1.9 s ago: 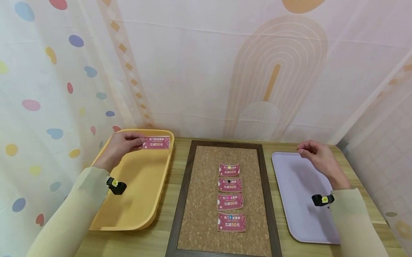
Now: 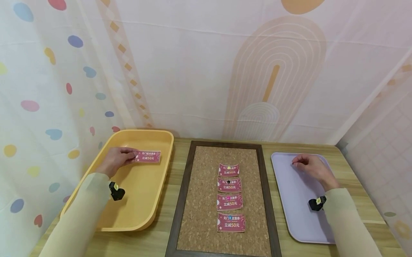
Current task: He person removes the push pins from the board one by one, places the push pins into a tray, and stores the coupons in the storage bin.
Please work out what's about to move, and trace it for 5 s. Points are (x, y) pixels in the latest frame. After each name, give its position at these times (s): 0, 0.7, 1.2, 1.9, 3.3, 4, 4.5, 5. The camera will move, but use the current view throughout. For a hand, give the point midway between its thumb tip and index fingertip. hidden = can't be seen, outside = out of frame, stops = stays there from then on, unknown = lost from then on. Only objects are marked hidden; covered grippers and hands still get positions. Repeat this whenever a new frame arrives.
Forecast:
pink coupon: (147, 156) (147, 161) (147, 162) stops
left hand: (129, 152) (129, 156) (128, 157) (128, 158) (146, 136) (171, 143) (190, 153) (201, 158)
right hand: (283, 164) (282, 166) (283, 166) (282, 166) (280, 153) (266, 155) (251, 157) (240, 159)

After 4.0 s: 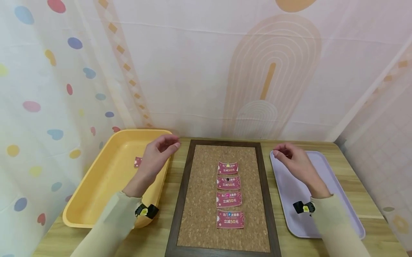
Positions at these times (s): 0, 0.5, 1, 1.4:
left hand: (171, 141) (190, 151) (201, 156) (204, 155)
right hand: (264, 152) (249, 154) (239, 157) (232, 157)

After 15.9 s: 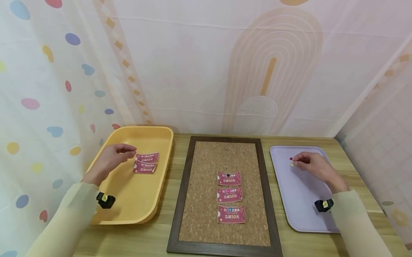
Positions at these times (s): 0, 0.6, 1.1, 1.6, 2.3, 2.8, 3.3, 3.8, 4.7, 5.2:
left hand: (128, 151) (146, 144) (168, 151) (189, 160) (202, 168) (205, 168) (208, 169) (208, 169) (209, 173) (209, 173)
right hand: (282, 162) (275, 158) (263, 161) (250, 166) (234, 170) (225, 172) (221, 173) stops

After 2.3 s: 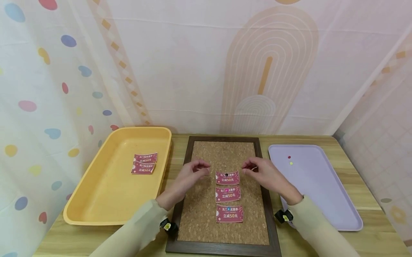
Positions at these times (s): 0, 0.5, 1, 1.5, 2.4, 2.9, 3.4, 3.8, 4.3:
left hand: (200, 168) (203, 168) (206, 168) (206, 168) (207, 172) stops
right hand: (233, 169) (223, 172) (220, 173) stops

